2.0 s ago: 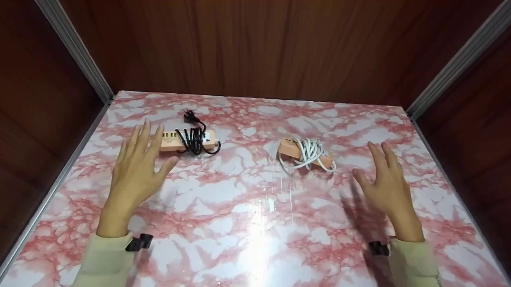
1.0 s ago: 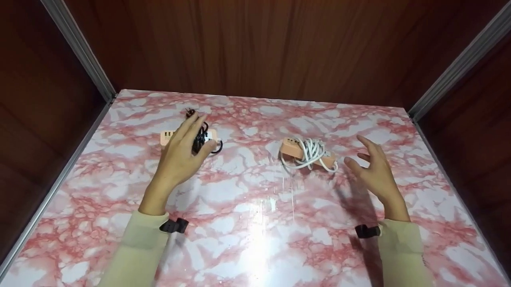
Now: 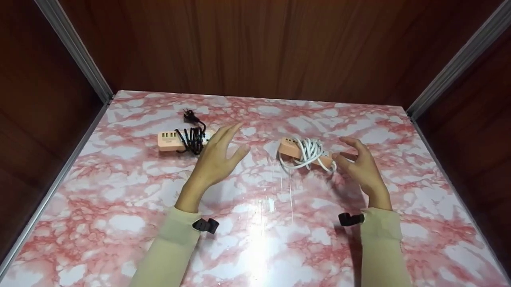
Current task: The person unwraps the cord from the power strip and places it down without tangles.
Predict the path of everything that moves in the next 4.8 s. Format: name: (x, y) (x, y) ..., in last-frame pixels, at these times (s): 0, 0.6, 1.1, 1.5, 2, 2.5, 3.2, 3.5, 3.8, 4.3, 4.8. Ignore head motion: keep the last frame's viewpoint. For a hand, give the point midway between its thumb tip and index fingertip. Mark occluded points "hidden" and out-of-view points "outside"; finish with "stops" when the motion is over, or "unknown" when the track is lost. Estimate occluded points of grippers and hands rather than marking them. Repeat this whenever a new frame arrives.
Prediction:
peach power strip with white cord: (307, 153) (307, 153) (306, 152) (306, 152) (306, 152) (306, 152) (300, 149) (294, 150) (287, 154) (282, 158) (280, 161)
left hand: (250, 131) (270, 138) (277, 143) (279, 143) (277, 142) (276, 142) (265, 133) (265, 125) (274, 124) (291, 133) (297, 139)
right hand: (340, 144) (334, 148) (329, 151) (326, 153) (325, 153) (325, 153) (323, 150) (318, 151) (313, 154) (308, 159) (306, 160)

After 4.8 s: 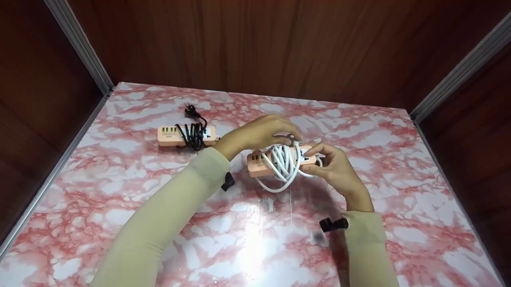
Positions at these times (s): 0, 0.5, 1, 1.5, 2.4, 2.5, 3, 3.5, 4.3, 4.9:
peach power strip with white cord: (282, 160) (282, 160) (287, 157) (292, 148) (305, 134) (307, 134) (312, 131) stops
left hand: (299, 139) (298, 142) (298, 133) (303, 126) (298, 127) (296, 130) (278, 141) (262, 155) (258, 167) (258, 166)
right hand: (308, 160) (308, 160) (311, 156) (315, 149) (326, 140) (328, 140) (334, 138) stops

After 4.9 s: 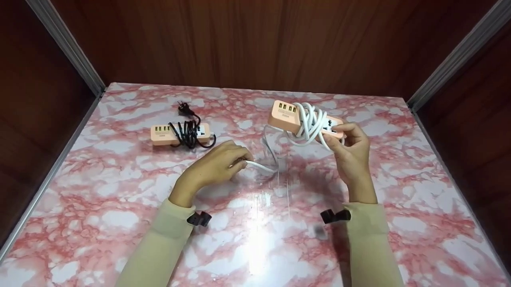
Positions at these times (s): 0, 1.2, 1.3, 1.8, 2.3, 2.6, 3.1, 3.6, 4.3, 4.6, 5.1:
left hand: (253, 161) (198, 172) (193, 174) (188, 181) (207, 159) (235, 145) (264, 135) (270, 135) stops

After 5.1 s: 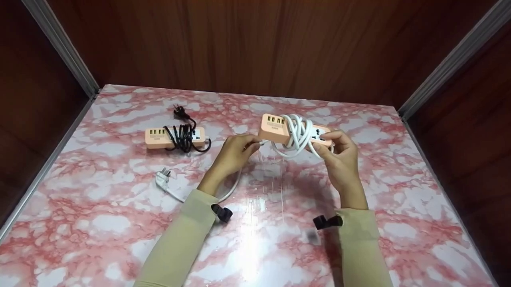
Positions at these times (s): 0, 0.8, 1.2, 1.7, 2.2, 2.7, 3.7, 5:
left hand: (265, 141) (265, 141) (262, 135) (268, 118) (272, 107) (277, 101) (270, 113) (219, 154)

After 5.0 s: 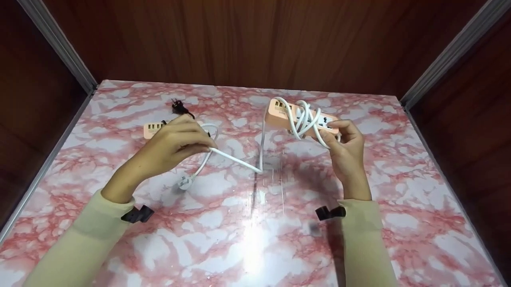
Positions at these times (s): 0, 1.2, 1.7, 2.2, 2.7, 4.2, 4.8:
left hand: (217, 147) (222, 169) (223, 170) (217, 165) (226, 142) (226, 72) (210, 52)

